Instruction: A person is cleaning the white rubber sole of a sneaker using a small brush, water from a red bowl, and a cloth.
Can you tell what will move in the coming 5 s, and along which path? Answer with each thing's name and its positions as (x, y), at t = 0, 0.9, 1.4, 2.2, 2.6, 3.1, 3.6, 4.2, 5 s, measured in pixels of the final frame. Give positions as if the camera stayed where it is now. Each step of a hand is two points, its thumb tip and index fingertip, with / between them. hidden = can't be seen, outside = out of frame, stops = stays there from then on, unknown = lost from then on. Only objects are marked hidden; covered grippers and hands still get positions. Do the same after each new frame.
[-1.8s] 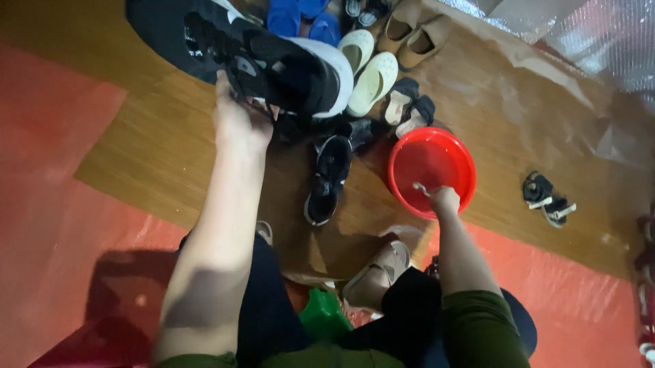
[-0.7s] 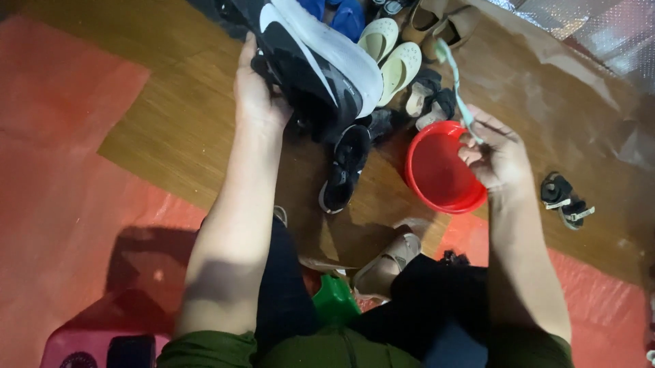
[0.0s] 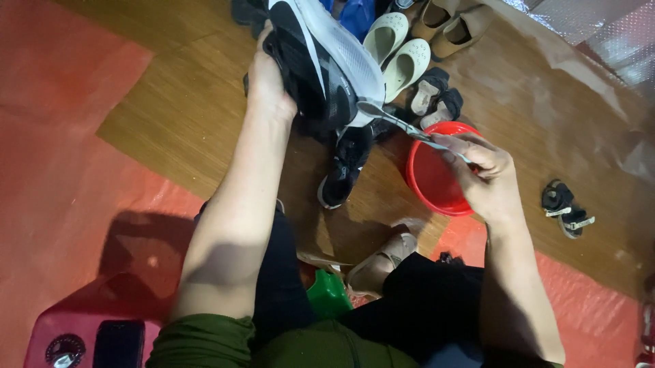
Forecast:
black sneaker with white sole and swoosh: (319, 53) (353, 84) (315, 60) (296, 50) (286, 43) (301, 50) (324, 57) (259, 38) (298, 48)
pale green toothbrush: (409, 129) (418, 83) (380, 115) (388, 115) (367, 125) (368, 111) (364, 98) (369, 121) (379, 110)
left hand: (275, 21)/(290, 33) (320, 29)/(325, 49) (262, 18)/(286, 22) (243, 36)/(268, 31) (232, 81)/(254, 73) (242, 26)/(268, 21) (264, 25)/(291, 27) (242, 13)/(272, 20) (274, 22)/(298, 31)
right hand: (441, 155)/(434, 143) (442, 133)/(438, 115) (417, 163)/(408, 140) (418, 152)/(417, 130) (398, 152)/(394, 135) (397, 157)/(389, 134) (391, 144)/(384, 120) (395, 165)/(387, 143) (395, 151)/(394, 128)

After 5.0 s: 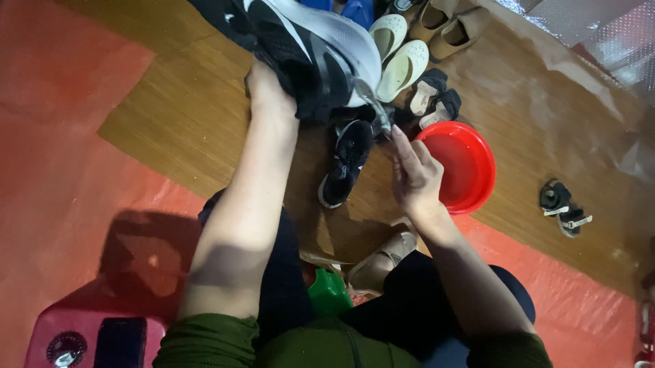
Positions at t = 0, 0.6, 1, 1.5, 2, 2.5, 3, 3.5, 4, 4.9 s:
black sneaker with white sole and swoosh: (299, 49) (308, 49) (334, 69) (370, 99) (375, 87) (376, 88) (371, 80) (353, 68) (361, 66) (322, 52)
pale green toothbrush: (379, 110) (393, 106) (395, 118) (440, 78) (450, 74) (453, 54) (441, 53) (420, 70) (375, 88) (395, 80)
left hand: (275, 23)/(298, 32) (287, 32)/(307, 42) (293, 33)/(312, 45) (362, 76)/(366, 79) (358, 79)/(354, 69) (357, 89)/(346, 57) (358, 91)/(345, 65) (341, 77)/(338, 54) (348, 72)/(330, 69) (292, 41)/(291, 43)
right hand: (394, 150)/(393, 128) (403, 148)/(405, 124) (421, 153)/(415, 132) (450, 125)/(448, 114) (457, 126)/(453, 117) (458, 114)/(459, 91) (433, 106)/(449, 83) (419, 119)/(429, 91) (402, 139)/(402, 111) (402, 136)/(410, 108)

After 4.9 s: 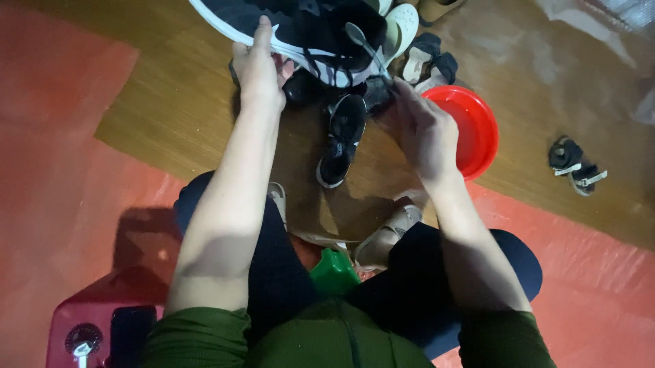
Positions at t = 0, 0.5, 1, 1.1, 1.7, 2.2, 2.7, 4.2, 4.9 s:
black sneaker with white sole and swoosh: (297, 33) (297, 29) (288, 19) (291, 18) (301, 16) (307, 15) (305, 10) (314, 47) (324, 42)
pale green toothbrush: (374, 55) (370, 56) (404, 40) (411, 36) (394, 44) (378, 65) (401, 47) (425, 165) (458, 66)
left hand: (262, 25)/(264, 28) (262, 25)/(265, 29) (250, 28)/(273, 34) (253, 29)/(276, 34) (260, 30)/(284, 35) (265, 30)/(288, 37) (256, 23)/(284, 37) (292, 52)/(288, 44) (316, 52)/(292, 29)
right hand: (388, 114)/(393, 83) (395, 111)/(392, 86) (417, 94)/(419, 72) (414, 91)/(419, 68) (398, 101)/(409, 75) (395, 104)/(403, 82) (408, 107)/(417, 80) (432, 159)/(437, 168) (472, 95)/(463, 90)

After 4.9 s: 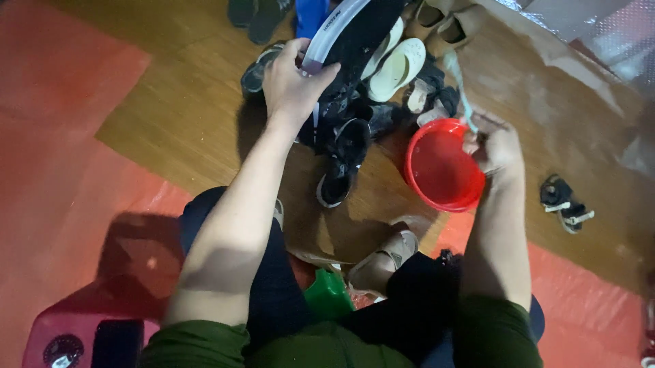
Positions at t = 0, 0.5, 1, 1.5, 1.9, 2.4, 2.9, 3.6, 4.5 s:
black sneaker with white sole and swoosh: (343, 61) (357, 75) (368, 77) (365, 73) (364, 73) (360, 78) (357, 80) (358, 72) (323, 31)
pale green toothbrush: (463, 94) (391, 83) (402, 58) (368, 69) (393, 61) (359, 76) (424, 51) (439, 45) (361, 52)
left hand: (335, 70)/(313, 47) (359, 79)/(342, 56) (363, 88)/(347, 59) (360, 86)/(345, 56) (361, 84)/(344, 58) (358, 80)/(347, 82) (339, 57)/(347, 55) (300, 39)/(335, 31) (310, 36)/(311, 15)
right hand: (474, 122)/(466, 117) (423, 126)/(418, 106) (425, 108)/(425, 72) (403, 127)/(402, 87) (412, 115)/(415, 78) (397, 125)/(392, 90) (433, 102)/(431, 75) (445, 107)/(443, 76) (372, 125)/(375, 86)

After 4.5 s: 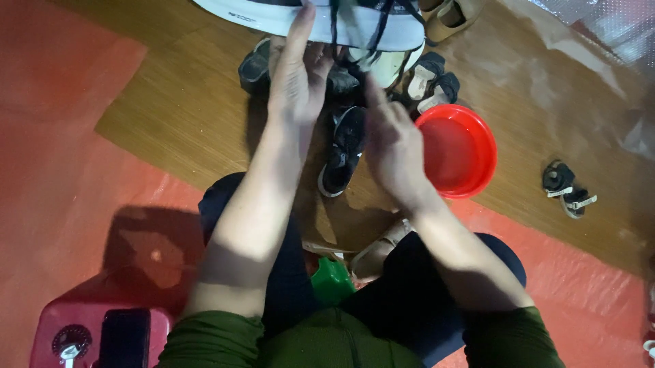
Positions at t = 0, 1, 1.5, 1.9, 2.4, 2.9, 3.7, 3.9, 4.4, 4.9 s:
black sneaker with white sole and swoosh: (317, 20) (312, 18) (351, 34) (355, 32) (343, 28) (336, 22) (319, 15) (334, 20) (330, 16) (309, 12)
pale green toothbrush: (356, 41) (335, 41) (361, 47) (362, 47) (363, 49) (381, 44) (390, 40) (361, 47) (366, 45) (418, 24)
left hand: (304, 26)/(304, 5) (290, 16)/(301, 7) (315, 31)/(329, 20) (319, 28)/(334, 18) (313, 30)/(324, 9) (311, 28)/(313, 2) (303, 24)/(300, 1) (311, 30)/(310, 4) (310, 27)/(315, 4) (290, 21)/outside
right hand: (370, 115)/(372, 75) (364, 109)/(358, 72) (396, 99)/(386, 74) (400, 91)/(389, 72) (401, 96)/(391, 75) (414, 94)/(407, 70) (419, 84)/(411, 66) (400, 95)/(390, 70) (394, 95)/(391, 65) (417, 83)/(424, 51)

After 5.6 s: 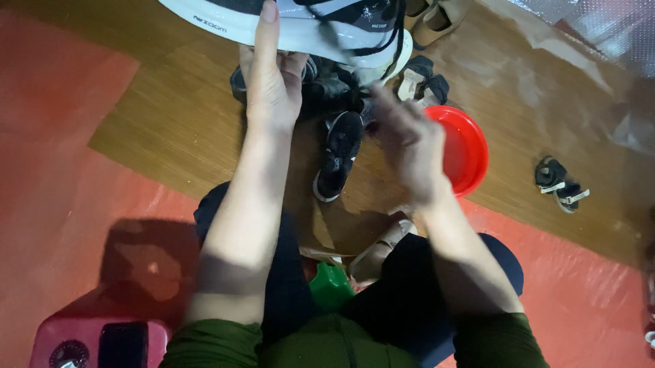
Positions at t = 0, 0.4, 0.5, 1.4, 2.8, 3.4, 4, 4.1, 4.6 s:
black sneaker with white sole and swoosh: (292, 22) (307, 31) (307, 32) (289, 25) (299, 27) (297, 29) (284, 27) stops
pale green toothbrush: (350, 59) (455, 33) (392, 35) (325, 58) (331, 66) (313, 65) (373, 41) (338, 58) (325, 74)
left hand: (267, 24)/(271, 5) (275, 30)/(272, 10) (280, 29)/(276, 13) (287, 34)/(268, 12) (284, 40)/(269, 17) (272, 38)/(284, 13) (280, 37)/(266, 14) (278, 33)/(276, 15) (257, 33)/(286, 12)
right hand: (374, 112)/(374, 80) (452, 88)/(456, 52) (420, 98)/(415, 65) (342, 129)/(345, 89) (363, 116)/(353, 87) (348, 121)/(342, 86) (364, 119)/(375, 73) (352, 128)/(356, 88) (352, 129)/(346, 96)

